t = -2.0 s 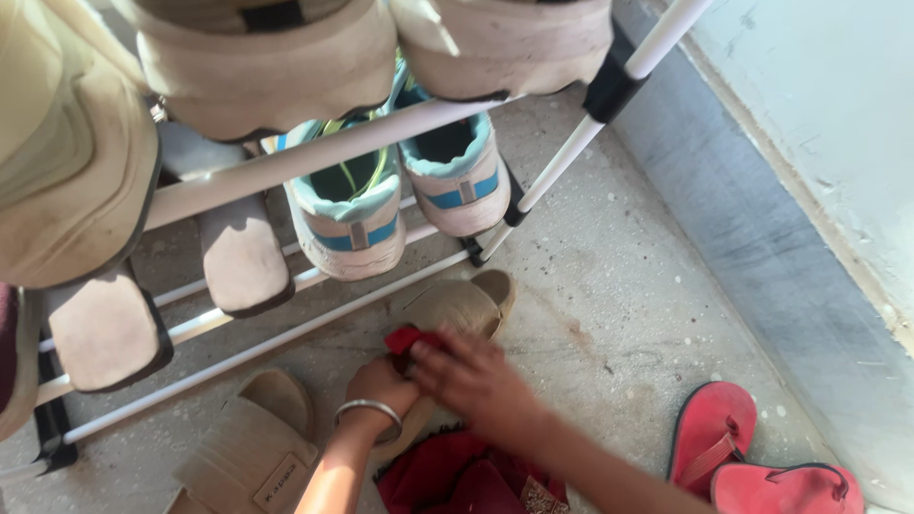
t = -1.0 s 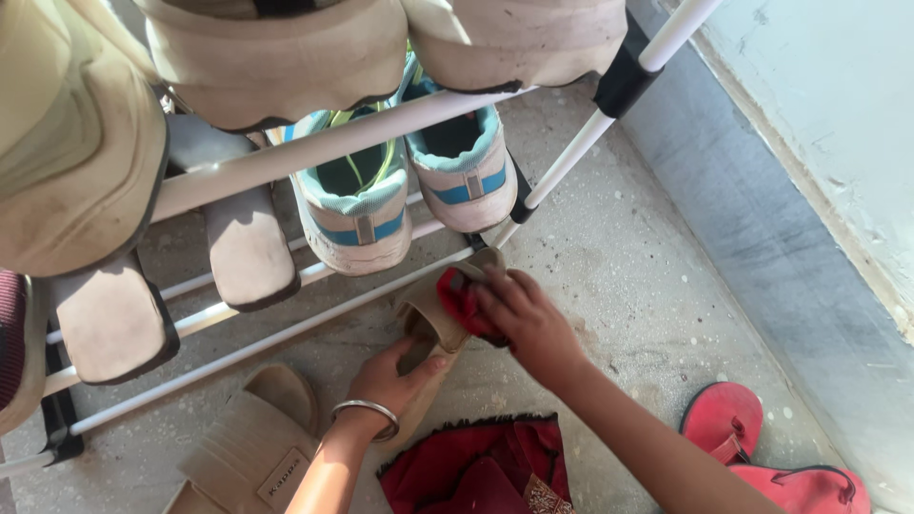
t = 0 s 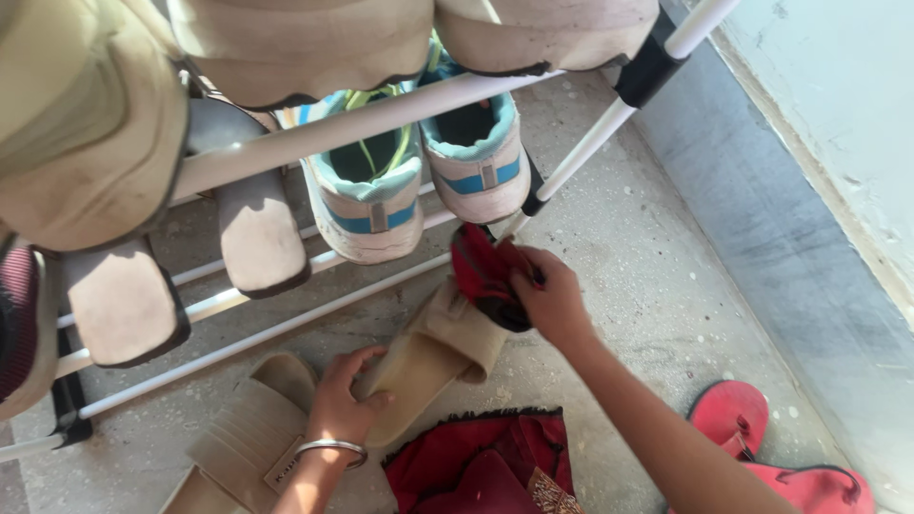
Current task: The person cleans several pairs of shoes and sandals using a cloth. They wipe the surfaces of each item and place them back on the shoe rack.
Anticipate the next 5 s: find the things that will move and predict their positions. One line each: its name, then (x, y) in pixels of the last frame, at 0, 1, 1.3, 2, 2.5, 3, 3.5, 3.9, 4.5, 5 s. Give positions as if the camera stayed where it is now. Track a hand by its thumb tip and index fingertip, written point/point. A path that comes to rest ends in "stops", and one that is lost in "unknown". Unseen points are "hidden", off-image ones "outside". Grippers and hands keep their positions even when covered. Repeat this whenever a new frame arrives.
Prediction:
red and black cloth: (488, 276) (506, 282) (542, 266) (520, 313) (573, 333) (528, 288) (511, 370) (528, 358) (411, 351) (394, 379)
beige Kappa slide sandal: (428, 357) (461, 345) (457, 340) (444, 360) (442, 356) (460, 359) (442, 340) (430, 341) (435, 333) (445, 337)
left hand: (392, 399)/(380, 346) (400, 375)/(407, 331) (396, 375)/(403, 330) (409, 375)/(428, 331) (401, 370)/(406, 326) (418, 373)/(425, 331) (423, 351)/(408, 336) (404, 376)/(369, 319) (418, 462)/(386, 377) (416, 439)/(394, 395)
right hand: (513, 275)/(507, 250) (530, 272)/(515, 258) (573, 249)/(562, 222) (532, 288)/(526, 285) (580, 298)/(570, 304) (541, 300)/(521, 278) (519, 341)/(506, 332) (542, 343)/(535, 331) (445, 372)/(427, 341) (442, 407)/(417, 378)

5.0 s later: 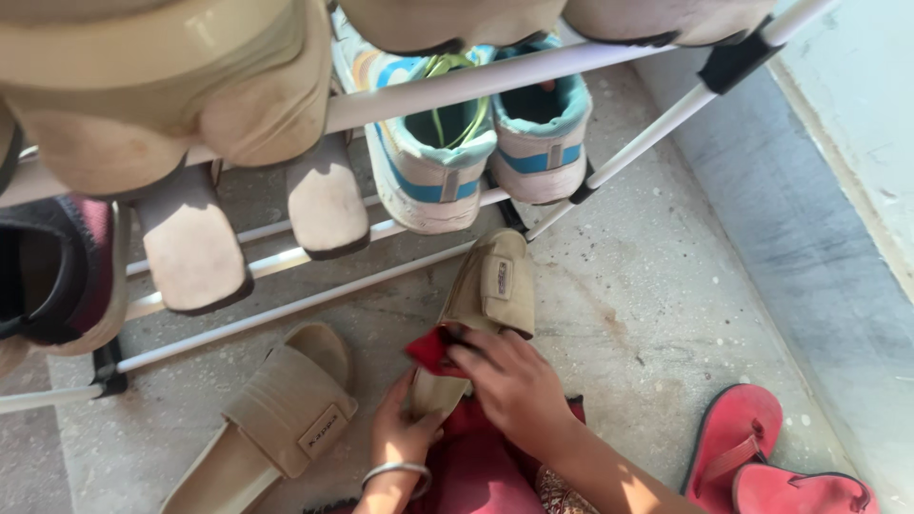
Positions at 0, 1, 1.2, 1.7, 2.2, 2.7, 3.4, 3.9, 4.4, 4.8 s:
red and black cloth: (436, 350) (433, 353) (419, 385) (419, 354) (554, 363) (503, 343) (534, 335) (527, 376) (652, 360) (467, 376)
beige Kappa slide sandal: (474, 317) (498, 335) (490, 328) (487, 314) (493, 328) (515, 303) (518, 322) (509, 321) (497, 351) (488, 331)
left hand: (441, 414)/(420, 370) (433, 424)/(425, 380) (438, 428)/(437, 412) (441, 413)/(426, 379) (454, 358)/(446, 359) (470, 361)/(489, 376) (496, 363)/(520, 374) (534, 348)/(563, 353) (516, 397)/(500, 388) (484, 413)/(480, 369)
right hand: (481, 380)/(459, 351) (461, 391)/(444, 358) (448, 414)/(426, 398) (443, 392)/(431, 372) (559, 346)/(547, 327) (538, 387)/(512, 364) (569, 375)/(554, 349) (537, 462)/(520, 428) (667, 343)/(666, 323) (505, 423)/(483, 385)

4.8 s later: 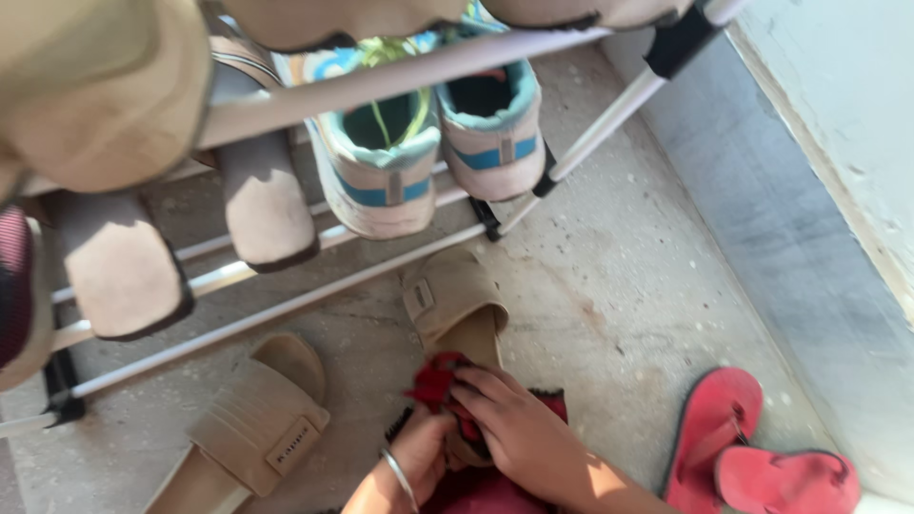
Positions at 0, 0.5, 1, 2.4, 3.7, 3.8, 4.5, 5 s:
red and black cloth: (440, 383) (451, 360) hidden hidden (451, 421) (441, 436) (253, 340) (125, 395)
beige Kappa slide sandal: (460, 336) (449, 330) (449, 341) (447, 336) (440, 341) stops
beige Kappa slide sandal: (243, 443) (243, 443) (243, 443) (243, 443) (243, 443) (243, 443) (255, 446) (253, 475)
left hand: (462, 418)/(458, 373) (454, 427)/(413, 369) (450, 433)/(413, 373) (438, 416)/(411, 371) (379, 484)/(394, 444) outside/(351, 502) (279, 465)/(262, 411) (316, 465)/(300, 434)
right hand: (480, 428)/(457, 391) (461, 438)/(457, 385) (448, 345)/(445, 328) (449, 348)/(443, 331) (473, 450)/(460, 445) (440, 425)/(428, 427) (271, 406)/(246, 369) (199, 481)/(137, 456)

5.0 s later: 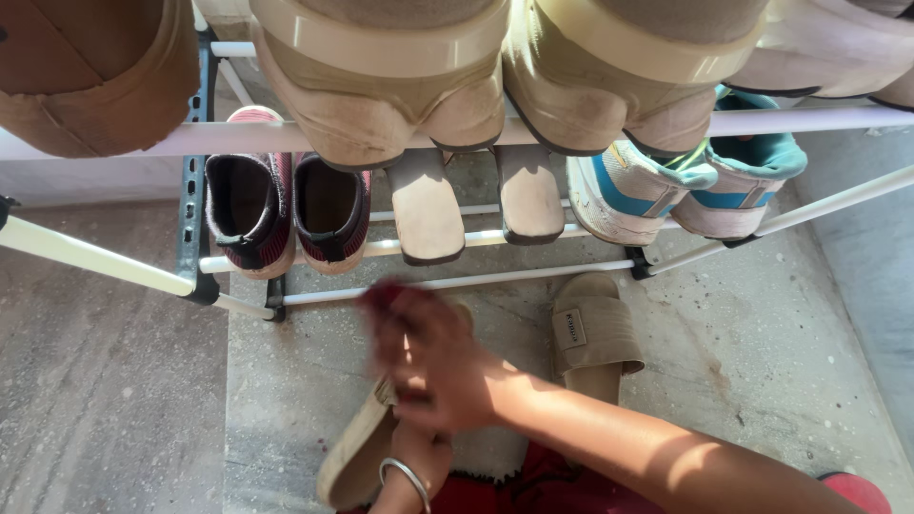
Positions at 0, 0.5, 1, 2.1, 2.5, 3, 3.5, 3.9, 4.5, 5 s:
red and black cloth: (383, 304) (393, 367) (450, 312) (469, 323) (514, 300) (451, 306) (472, 308) (468, 351) (463, 338) (540, 362)
beige Kappa slide sandal: (378, 414) (384, 398) (414, 387) (429, 374) (416, 363) (384, 375) (388, 376) (380, 376) (382, 376) (460, 372)
left hand: (445, 424)/(434, 393) (439, 426)/(431, 392) (446, 401)/(429, 362) (384, 355)/(398, 340) (412, 348)/(397, 328) (423, 370)/(404, 349) (427, 374)/(410, 350) (415, 372)/(401, 351) (417, 371)/(405, 351) (441, 370)/(439, 357)
right hand: (410, 392)/(383, 353) (432, 417)/(412, 406) (474, 373)/(448, 340) (494, 371)/(463, 348) (533, 339)/(512, 294) (483, 354)/(466, 310) (501, 345)/(476, 307) (484, 401)/(456, 370) (473, 413)/(456, 372) (573, 365)/(525, 340)

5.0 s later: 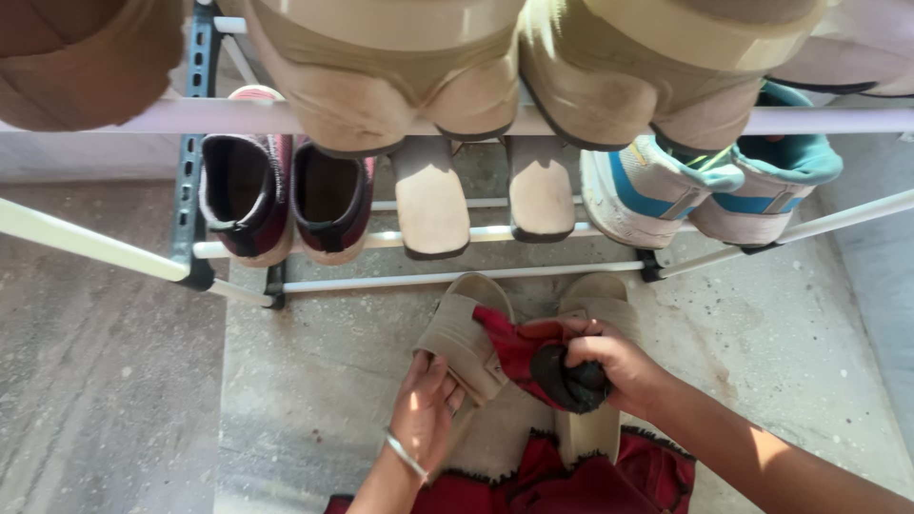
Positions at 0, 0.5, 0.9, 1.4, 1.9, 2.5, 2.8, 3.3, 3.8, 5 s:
red and black cloth: (540, 357) (544, 335) (556, 316) (433, 351) (429, 372) (464, 349) (481, 338) (506, 332) (482, 333) (504, 455)
beige Kappa slide sandal: (457, 364) (460, 390) (408, 362) (412, 359) (416, 360) (426, 372) (420, 367) (433, 370) (458, 379) (492, 357)
left hand: (437, 362)/(436, 348) (454, 386)/(497, 325) (420, 383)/(355, 310) (428, 387)/(364, 330) (427, 389)/(368, 326) (425, 409)/(410, 327) (423, 397)/(399, 325) (451, 380)/(380, 318) (403, 369)/(363, 303) (444, 388)/(472, 376)
right hand: (573, 361)/(524, 334) (576, 334)/(535, 302) (585, 316)/(560, 300) (461, 391)/(436, 373) (428, 398)/(426, 389) (420, 399)/(401, 379) (459, 387)/(442, 365) (549, 359)/(519, 324) (534, 360)/(483, 346) (541, 487)/(503, 450)

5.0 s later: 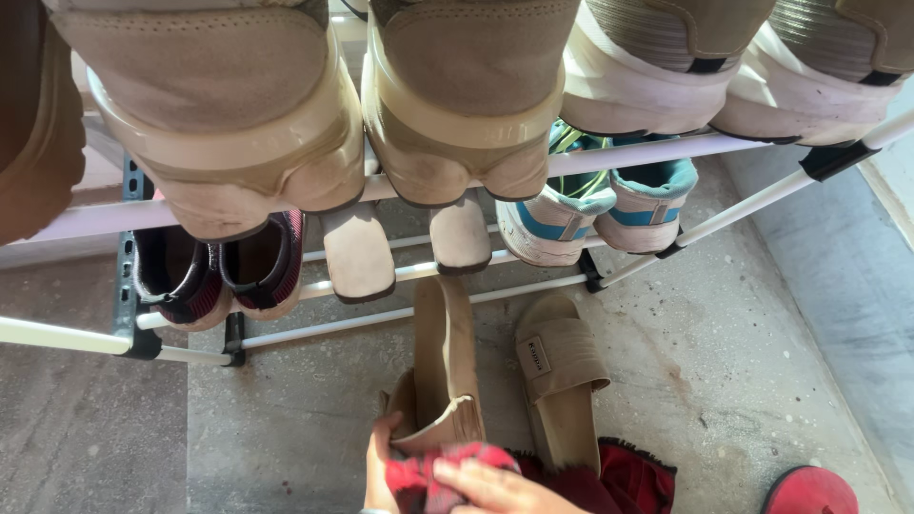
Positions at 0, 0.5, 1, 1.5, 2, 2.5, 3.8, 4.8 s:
red and black cloth: (443, 475) (498, 312) (482, 355) (461, 347) (408, 375) (438, 341) (423, 366) (393, 337)
beige Kappa slide sandal: (443, 383) (424, 377) (411, 393) (393, 414) (396, 425) (426, 407) (416, 397) (419, 407)
left hand: (396, 418)/(428, 404) (398, 417)/(326, 382) (431, 438)/(319, 374) (431, 456)/(345, 383) (456, 446)/(492, 402) (501, 467)/(525, 427) (416, 422)/(339, 399) (345, 410)/(374, 395)
right hand: (478, 501)/(442, 470) (519, 336)/(494, 304) (514, 404)/(490, 393) (508, 393)/(471, 362) (504, 418)/(465, 390) (497, 414)/(463, 389) (452, 411)/(429, 392) (402, 407)/(389, 386)

